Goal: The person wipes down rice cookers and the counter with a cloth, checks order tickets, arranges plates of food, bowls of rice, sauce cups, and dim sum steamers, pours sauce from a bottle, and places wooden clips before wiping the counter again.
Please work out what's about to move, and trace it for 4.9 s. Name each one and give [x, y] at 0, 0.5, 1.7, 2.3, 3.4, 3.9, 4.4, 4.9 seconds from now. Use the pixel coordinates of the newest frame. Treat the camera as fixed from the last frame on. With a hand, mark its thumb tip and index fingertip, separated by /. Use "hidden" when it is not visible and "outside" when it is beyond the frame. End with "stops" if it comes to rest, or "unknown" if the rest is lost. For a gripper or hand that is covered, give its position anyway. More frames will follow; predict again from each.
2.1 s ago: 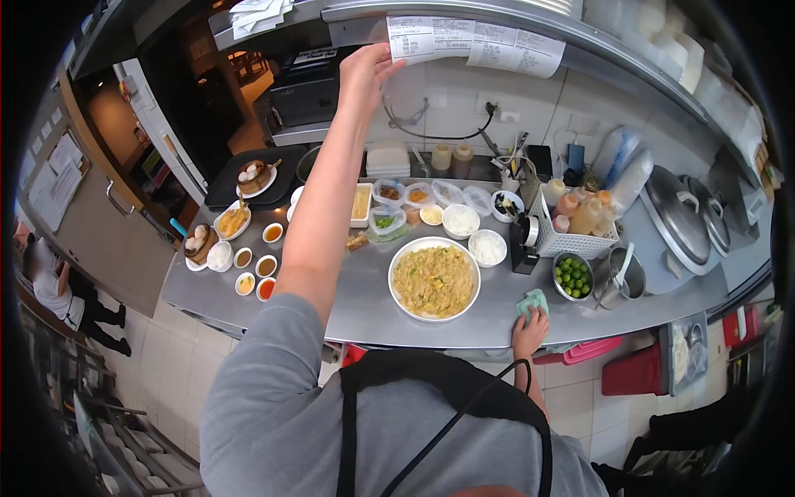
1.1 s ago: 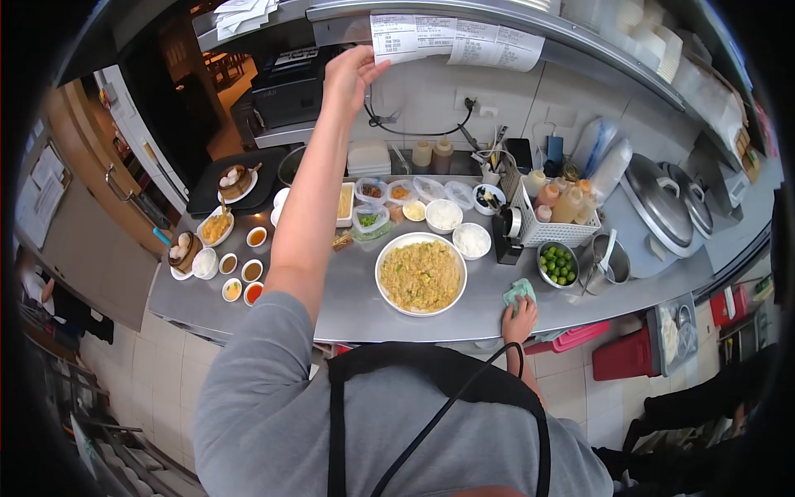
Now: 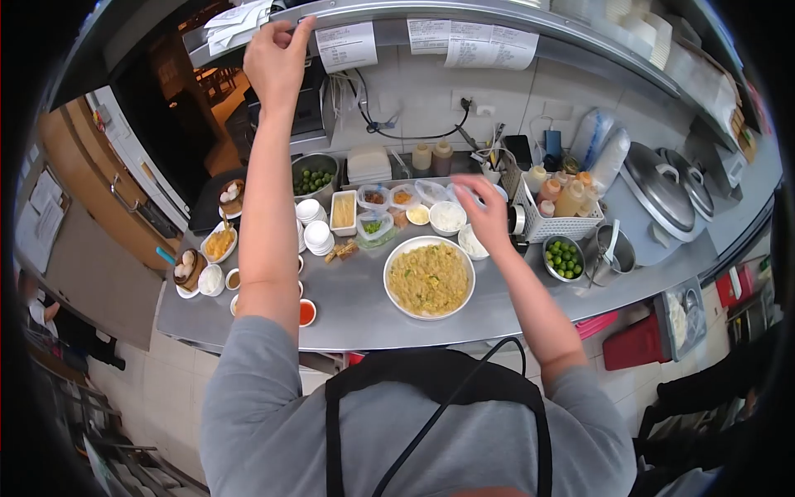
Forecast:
green cleaning cloth: [528, 292] [529, 295] [529, 295] [517, 280] [408, 231] [414, 246] [373, 265] [511, 313]
white plate of golden fried rice: [429, 278] [429, 278] [429, 278] [429, 278] [347, 359] [345, 346] [349, 348] [371, 309]
left hand: [314, 22]/[294, 26] [350, 17]/outside [357, 24]/[328, 8] [382, 272]/[379, 272] [330, 404]/[325, 393] [327, 393]/[324, 383] [331, 393]/[326, 384] [347, 347]/[345, 342]
right hand: [460, 190]/[459, 180] [412, 74]/[408, 74] [489, 248]/[487, 246] [507, 289]/[518, 275] [405, 242]/[402, 228] [420, 257]/[408, 245] [378, 273]/[367, 264] [407, 319]/[392, 309]

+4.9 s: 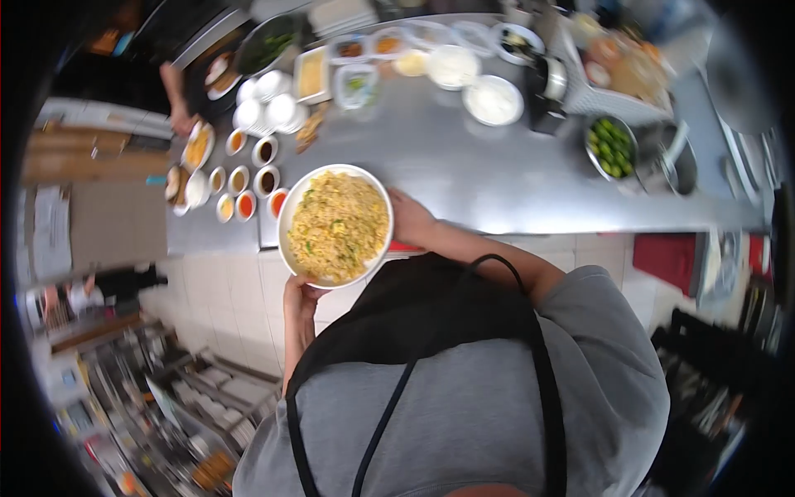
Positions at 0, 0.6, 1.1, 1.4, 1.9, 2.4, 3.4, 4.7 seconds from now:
green cleaning cloth: [531, 244] [667, 332] [493, 312] [579, 262] [408, 276] [522, 290] [513, 236] [513, 236]
white plate of golden fried rice: [335, 226] [329, 215] [328, 208] [328, 207] [325, 217] [328, 216] [329, 208] [332, 201]
left hand: [310, 278]/[314, 263] [301, 259]/[306, 239] [303, 252]/[309, 234] [306, 252]/[313, 235] [304, 254]/[312, 244] [303, 251]/[316, 247] [303, 252]/[314, 245] [300, 248]/[311, 239]
right hand: [393, 224]/[373, 212] [675, 331]/[673, 330] [494, 317]/[508, 296] [581, 277]/[594, 259] [396, 304]/[375, 288] [484, 310]/[485, 294] [599, 252]/[593, 242] [352, 145]/[373, 128]

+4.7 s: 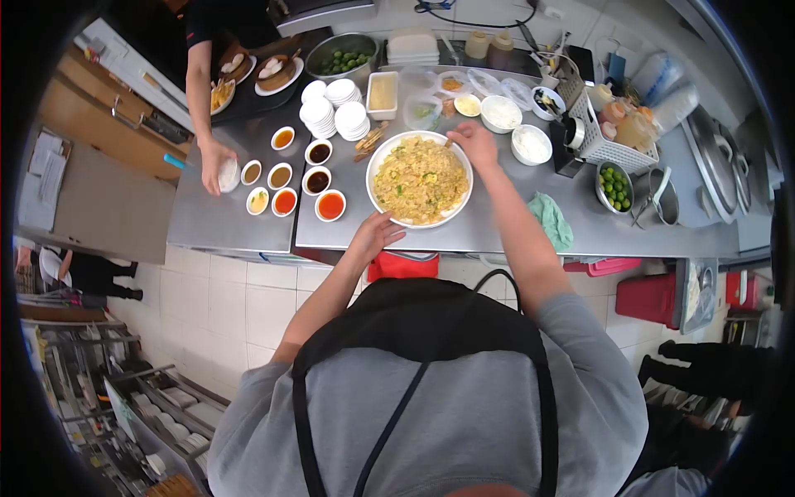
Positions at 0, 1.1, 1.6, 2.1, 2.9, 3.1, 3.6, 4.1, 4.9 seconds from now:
green cleaning cloth: [550, 220] [377, 249] [337, 295] [366, 238] [385, 212] [386, 211] [388, 207] [388, 211] [385, 214]
white plate of golden fried rice: [420, 179] [433, 165] stops
wooden serving spoon: [448, 142] [455, 126] stops
left hand: [388, 212]/[394, 209] [336, 303]/[341, 298] [307, 342]/[311, 339] [232, 277]/[237, 269] [281, 135]/[274, 119] [298, 111]/[299, 97] [316, 94]/[317, 90] [293, 177]/[297, 177] [282, 149]/[276, 126]
right hand: [451, 136]/[463, 129] [371, 256]/[352, 252] [345, 285]/[332, 286] [366, 225]/[361, 215] [379, 211]/[382, 212] stops

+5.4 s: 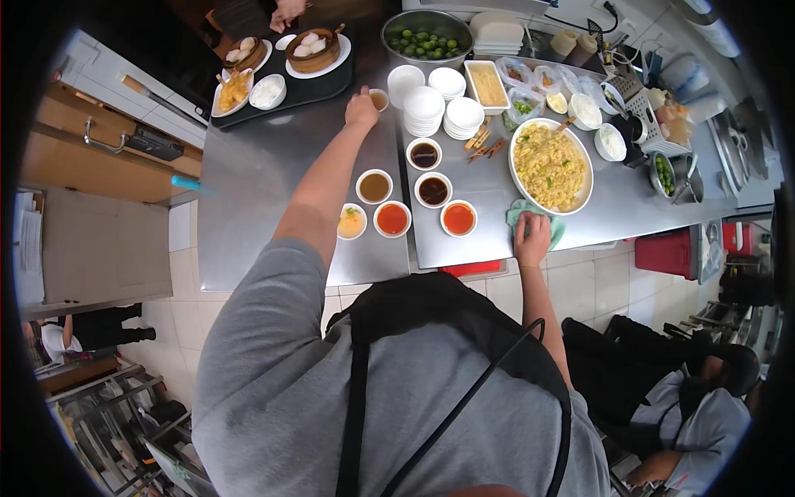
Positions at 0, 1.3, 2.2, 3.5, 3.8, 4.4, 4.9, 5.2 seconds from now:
green cleaning cloth: [534, 220] [532, 220] [533, 221] [533, 221] [532, 222] [532, 223] [494, 172] [523, 238]
cup of amber sauce: [376, 99] [336, 69] stops
cup of brown sauce: [374, 186] [379, 143] [382, 116] stops
cup of red chili sauce: [393, 219] [393, 219] [397, 207] [390, 142] stops
cup of brown sauce: [321, 182] [321, 182] [321, 182] [333, 181] [357, 176] [391, 174] stops
cup of yellow sauce: [350, 222] [350, 222] [350, 222] [350, 222] [365, 212] [401, 211] stops
left hand: [378, 113]/[365, 86] [369, 154]/[372, 134] [390, 224]/[398, 188] [324, 191]/[311, 176] [350, 186]/[335, 169] [393, 184]/[372, 163] [379, 192]/[369, 169] [400, 190]/[402, 170]

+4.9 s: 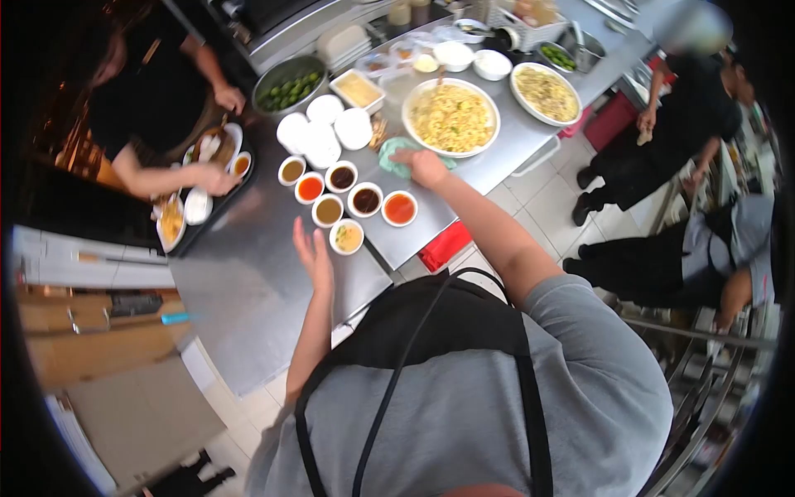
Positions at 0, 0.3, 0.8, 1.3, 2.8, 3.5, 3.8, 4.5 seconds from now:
green cleaning cloth: [404, 155] [463, 190] [562, 197] [537, 137] [589, 90] [579, 127] [570, 152] [581, 142]
white plate of fried rice with meat: [545, 93] [545, 93] [545, 93] [545, 93] [553, 99] [553, 107] [563, 92] [587, 82]
left hand: [318, 231]/[301, 219] [327, 218]/[319, 202] [524, 188]/[523, 179] [560, 134]/[559, 129] [544, 121]/[529, 116] [544, 143]/[526, 127] [558, 125]/[540, 111] [585, 114]/[564, 97]
right hand: [415, 168]/[393, 160] [469, 206]/[451, 195] [565, 189]/[558, 178] [539, 153]/[528, 138] [583, 94]/[584, 84] [534, 153]/[525, 135] [570, 114]/[555, 117] [584, 93]/[568, 91]

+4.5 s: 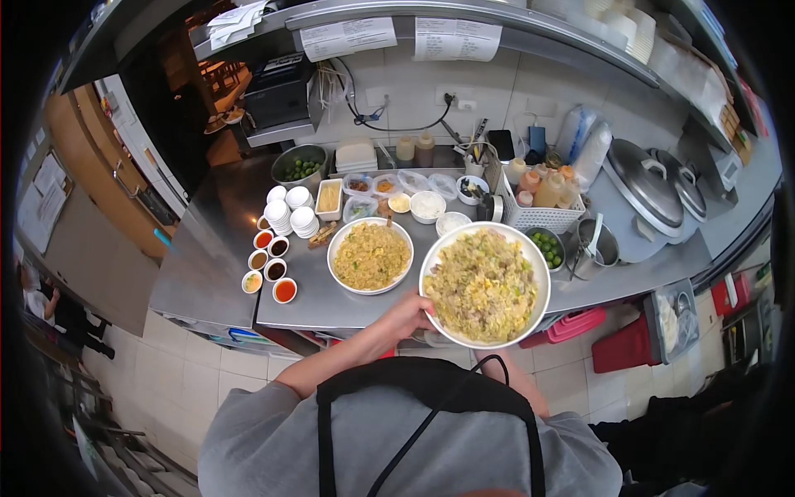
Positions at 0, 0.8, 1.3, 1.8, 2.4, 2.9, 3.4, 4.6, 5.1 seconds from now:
green cleaning cloth: [467, 346] [497, 343] [514, 273] hidden hidden [521, 297] [565, 366] [551, 305] [501, 329]
white plate of fried rice with meat: [484, 285] [463, 297] [453, 281] [456, 275] stops
left hand: [431, 314]/[441, 288] [420, 315]/[431, 307] [424, 301]/[426, 292] [477, 299]/[498, 274] [495, 301]/[520, 284] [499, 312]/[511, 306] [520, 318]/[527, 316] [434, 318]/[438, 323] [430, 319]/[433, 324]
right hand: [502, 298]/[484, 287] [513, 318]/[498, 315] [520, 262]/[522, 257] [557, 252]/[515, 220] [574, 261]/[543, 226] [532, 304]/[535, 297] [571, 366]/[574, 361] [559, 298]/[565, 284] [509, 330]/[506, 316]

